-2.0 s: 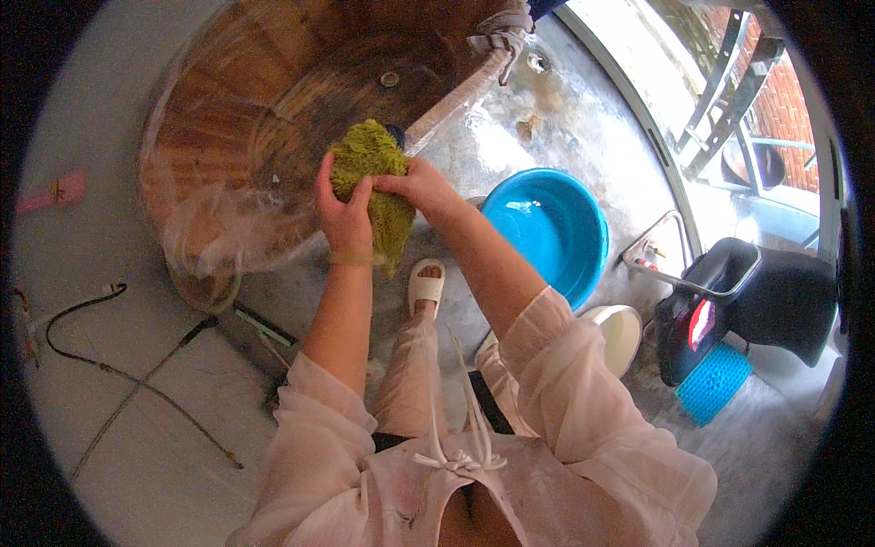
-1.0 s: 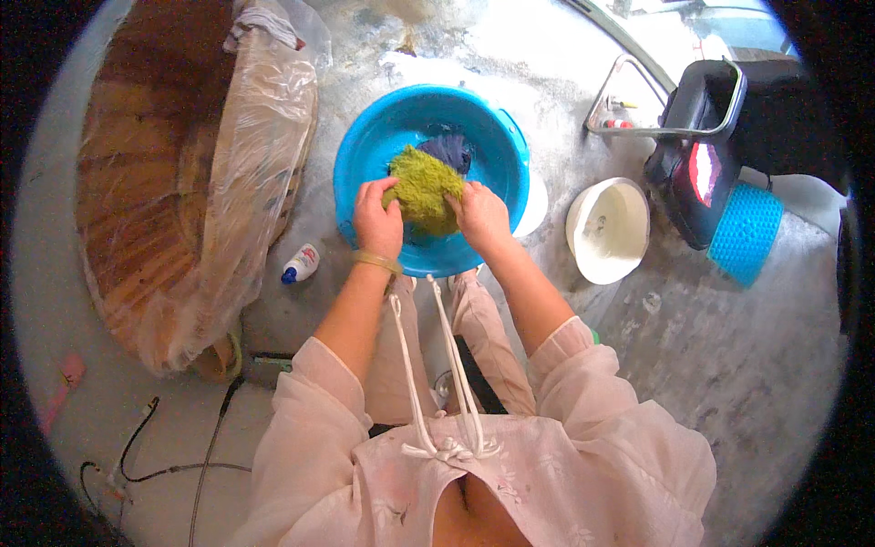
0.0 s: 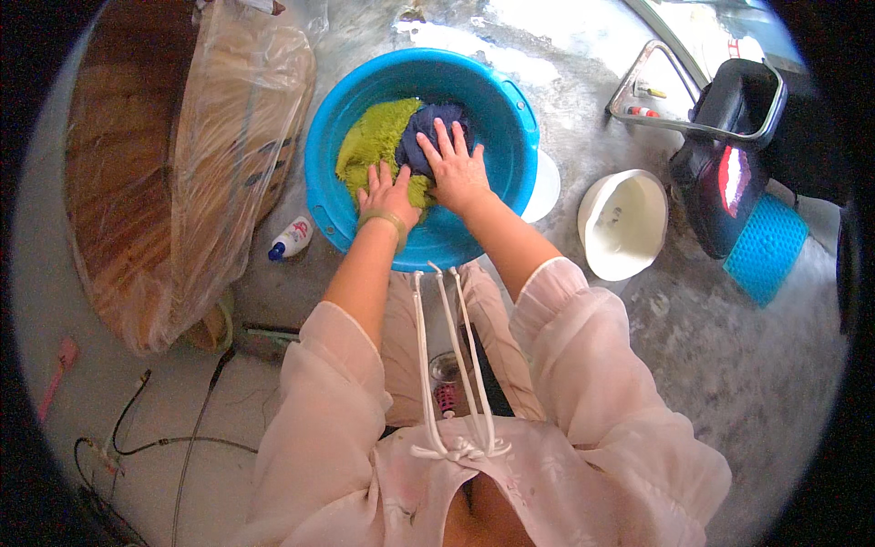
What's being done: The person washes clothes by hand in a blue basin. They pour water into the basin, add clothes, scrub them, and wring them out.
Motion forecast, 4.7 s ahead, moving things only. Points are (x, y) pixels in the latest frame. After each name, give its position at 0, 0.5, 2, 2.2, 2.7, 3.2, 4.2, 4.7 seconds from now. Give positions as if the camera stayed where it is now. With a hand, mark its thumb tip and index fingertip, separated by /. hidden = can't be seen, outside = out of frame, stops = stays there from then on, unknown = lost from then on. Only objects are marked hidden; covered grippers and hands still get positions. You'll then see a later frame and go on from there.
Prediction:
fuzzy green cloth: (377, 150) (379, 149) (402, 141) stops
larger navy cloth: (440, 133) (444, 136) (445, 147) (449, 145) (453, 148) (452, 142) (436, 137) (411, 194)
smaller navy cloth: hidden hidden (393, 162) (399, 158) (403, 141) stops
left hand: (415, 211)/(405, 167) (421, 216)/(408, 168) (400, 185)/(382, 164) (409, 196)/(387, 173) (405, 153)/(408, 160) (403, 155)/(409, 166) (388, 142)/(391, 135) (386, 143)/(421, 147)
right hand: (436, 180)/(423, 134) (439, 170)/(425, 138) (447, 174)/(457, 161) (462, 160)/(470, 150) (482, 153)/(495, 123) (483, 149)/(492, 125) (461, 180)/(457, 148) (408, 265)/(396, 230)

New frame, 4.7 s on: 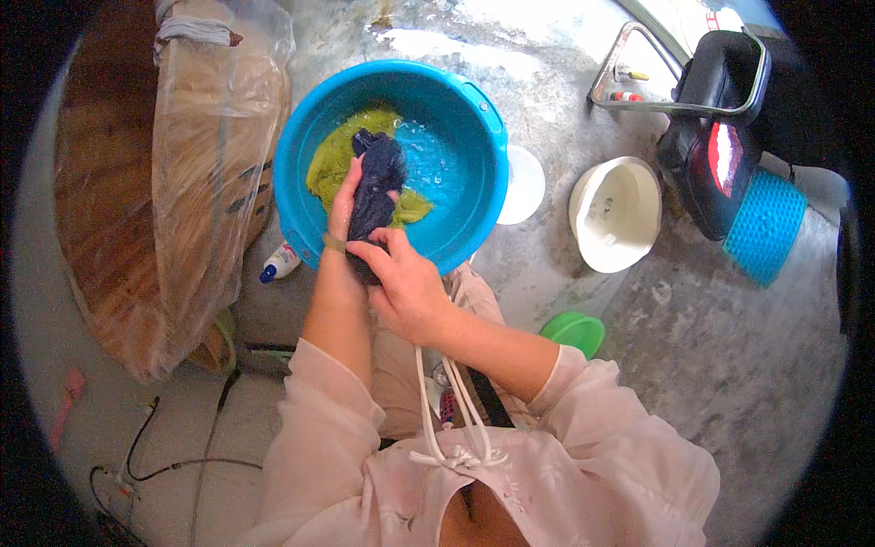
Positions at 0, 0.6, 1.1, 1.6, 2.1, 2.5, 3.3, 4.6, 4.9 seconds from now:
larger navy cloth: (373, 208) (408, 145) (379, 181) (380, 191) (406, 139) (389, 186) (415, 145) (426, 204) (428, 207)
left hand: (351, 157)/(386, 158) (378, 151)/(374, 127) (351, 154)/(388, 154) (367, 148)/(380, 143) (369, 149)/(373, 137) (358, 143)/(400, 138) (381, 132)/(381, 113) (374, 194)/(393, 179) (385, 196)/(426, 180)
right hand: (376, 278)/(360, 245) (447, 151)/(463, 134) (393, 232)/(371, 204) (390, 173)/(390, 172) (431, 186)/(441, 161) (403, 252)/(383, 220) (443, 162)/(443, 143) (473, 230)/(455, 178) (448, 184)/(437, 169)

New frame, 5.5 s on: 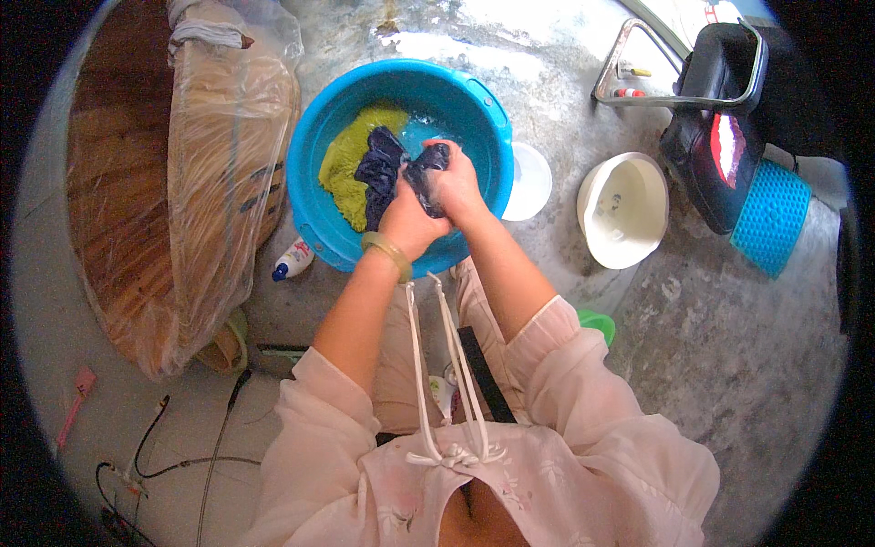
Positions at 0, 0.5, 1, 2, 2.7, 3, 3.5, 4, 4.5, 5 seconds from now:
larger navy cloth: (428, 178) (430, 195) (458, 215) (433, 203) (362, 197) (307, 204) (220, 251) (210, 236) (223, 231) (195, 242)
left hand: (454, 215)/(420, 172) (422, 215)/(442, 197) (467, 230)/(474, 207) (449, 209)/(422, 197) (362, 214)/(331, 182) (295, 246)/(275, 209) (176, 279)/(159, 266) (160, 225)/(150, 223) (182, 206)/(172, 204) (308, 198)/(299, 180)
right hand: (422, 169)/(429, 146) (468, 150)/(446, 125) (444, 165)/(447, 166) (420, 157)/(431, 159) (389, 166)/(381, 136) (341, 169)/(332, 155) (276, 223)/(285, 219) (244, 244)/(256, 244) (253, 256)/(262, 256) (351, 198)/(357, 195)

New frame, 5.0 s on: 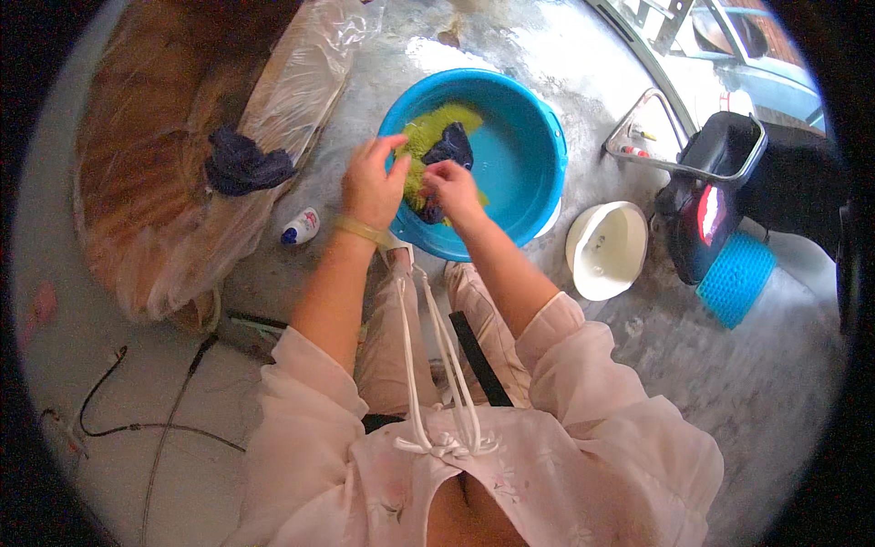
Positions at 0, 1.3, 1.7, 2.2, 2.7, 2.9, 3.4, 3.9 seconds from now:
smaller navy cloth: (450, 159) (454, 183) (465, 179) (465, 152) (455, 179) (477, 160) (459, 168) (466, 177)
left hand: (400, 161)/(395, 142) (431, 150)/(451, 162) (445, 144)/(466, 150) (430, 149)/(435, 164) (435, 149)/(459, 150) (448, 140)/(453, 146) (429, 147)/(447, 155) (448, 147)/(470, 145)
right hand: (417, 177)/(421, 176) (446, 214)/(448, 193) (469, 144)/(476, 142) (484, 173)/(486, 158) (460, 155)/(462, 149) (500, 142)/(505, 141) (451, 202)/(453, 181) (467, 145)/(470, 141)

